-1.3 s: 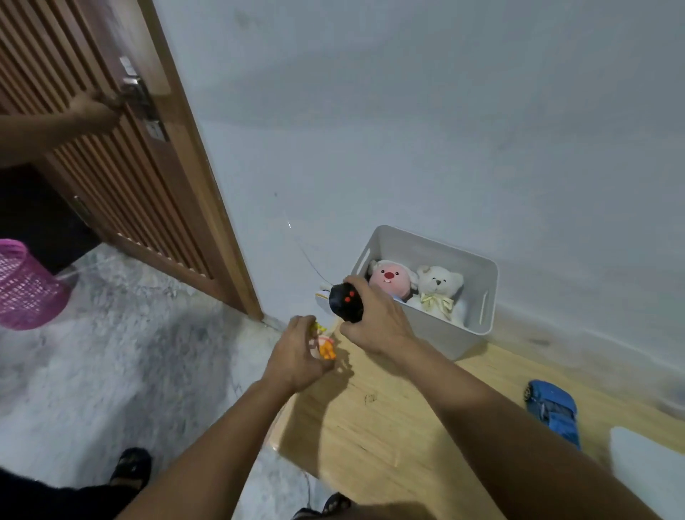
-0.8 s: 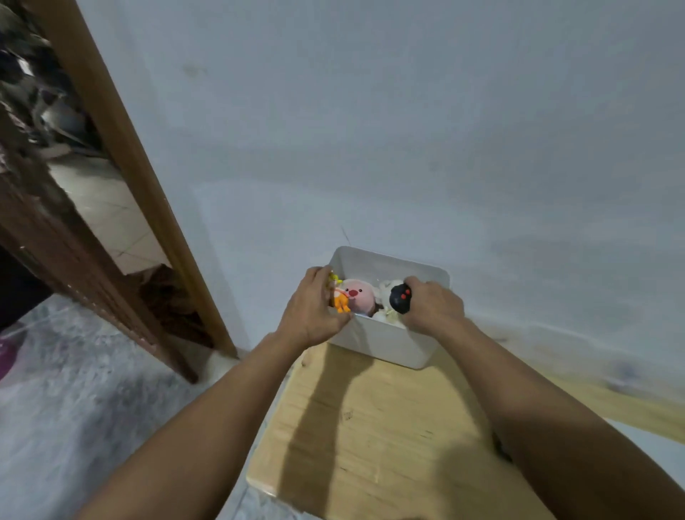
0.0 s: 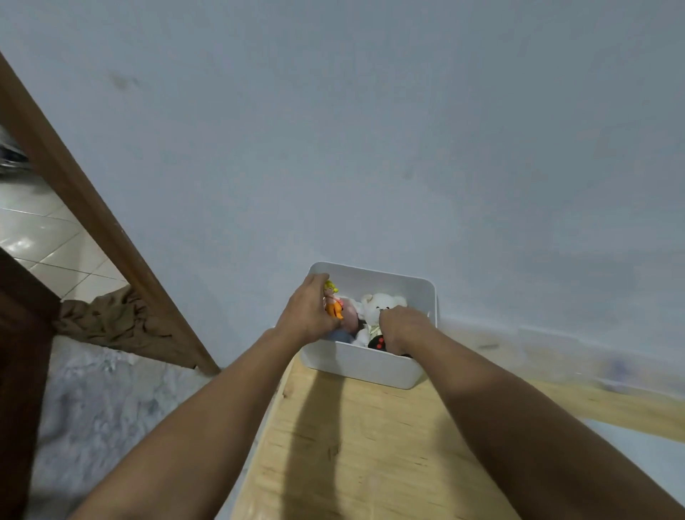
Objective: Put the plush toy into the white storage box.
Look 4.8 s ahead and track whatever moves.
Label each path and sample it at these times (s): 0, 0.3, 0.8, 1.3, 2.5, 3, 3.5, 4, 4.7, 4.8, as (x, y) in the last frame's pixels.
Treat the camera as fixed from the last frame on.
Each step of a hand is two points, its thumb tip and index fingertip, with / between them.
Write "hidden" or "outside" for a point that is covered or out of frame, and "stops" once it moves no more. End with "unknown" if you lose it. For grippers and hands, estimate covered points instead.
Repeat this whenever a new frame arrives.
small orange doll with yellow hair: (333, 303) (339, 306) (364, 311) (359, 316) (362, 318) (362, 318) (362, 318) (362, 318) hidden hidden
black remote control with red buttons: (379, 343) (382, 342) (392, 343) (394, 342) (394, 342) (394, 342) (394, 342) (394, 342) hidden hidden
white storage box lid: (649, 456) (649, 456) (649, 456) (649, 456) (649, 456) outside outside outside (477, 323) (446, 310)
left hand: (339, 317)/(329, 281) (343, 319)/(335, 277) (364, 328)/(367, 292) (361, 332)/(366, 299) (582, 419)/(567, 381) (638, 506)/(596, 478) (643, 481)/(594, 464) (603, 397)/(564, 412) (399, 293)/(397, 309) (369, 283)/(373, 296)
right hand: (388, 342)/(386, 324) (381, 342)/(386, 328) (407, 322)/(398, 299) (408, 330)/(407, 315) (643, 425)/(647, 398) outside outside outside (560, 333)/(546, 346) (526, 326)/(517, 335)

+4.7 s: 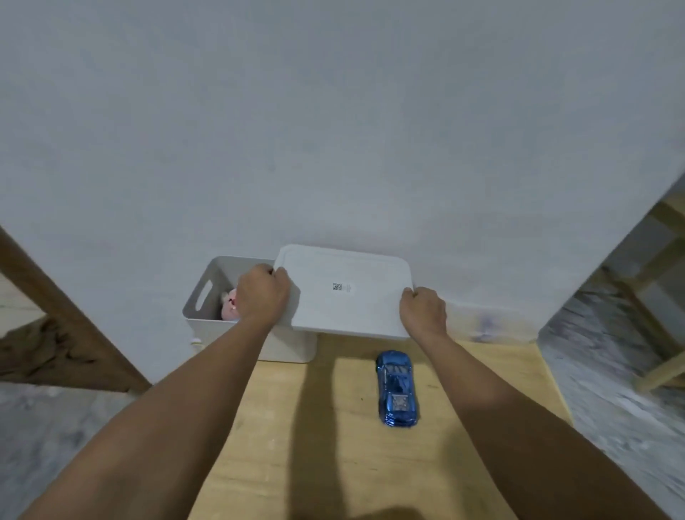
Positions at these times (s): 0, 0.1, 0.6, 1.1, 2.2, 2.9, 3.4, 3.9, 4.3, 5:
white storage box lid: (342, 289) (317, 281) (258, 287) stops
blue toy car: (396, 388) (396, 388) (396, 388) (396, 388) (396, 388) (396, 388) (396, 388) (396, 388) (395, 387) (373, 393)
left hand: (274, 271)/(276, 286) (249, 265)/(256, 277) (195, 277)/(190, 292) (194, 282)/(197, 292) (245, 281)/(235, 260) (244, 279)/(237, 259) (239, 281)/(230, 284) (293, 309)/(282, 309) (335, 399)/(336, 368) (324, 472)/(313, 414)
right hand: (411, 291)/(406, 305) (385, 289)/(380, 298) (317, 290)/(323, 300) (313, 289)/(320, 289) (277, 285)/(308, 264) (279, 285)/(316, 264) (295, 285)/(315, 267) (339, 313)/(341, 307) (391, 379)/(402, 359) (361, 417)/(376, 375)

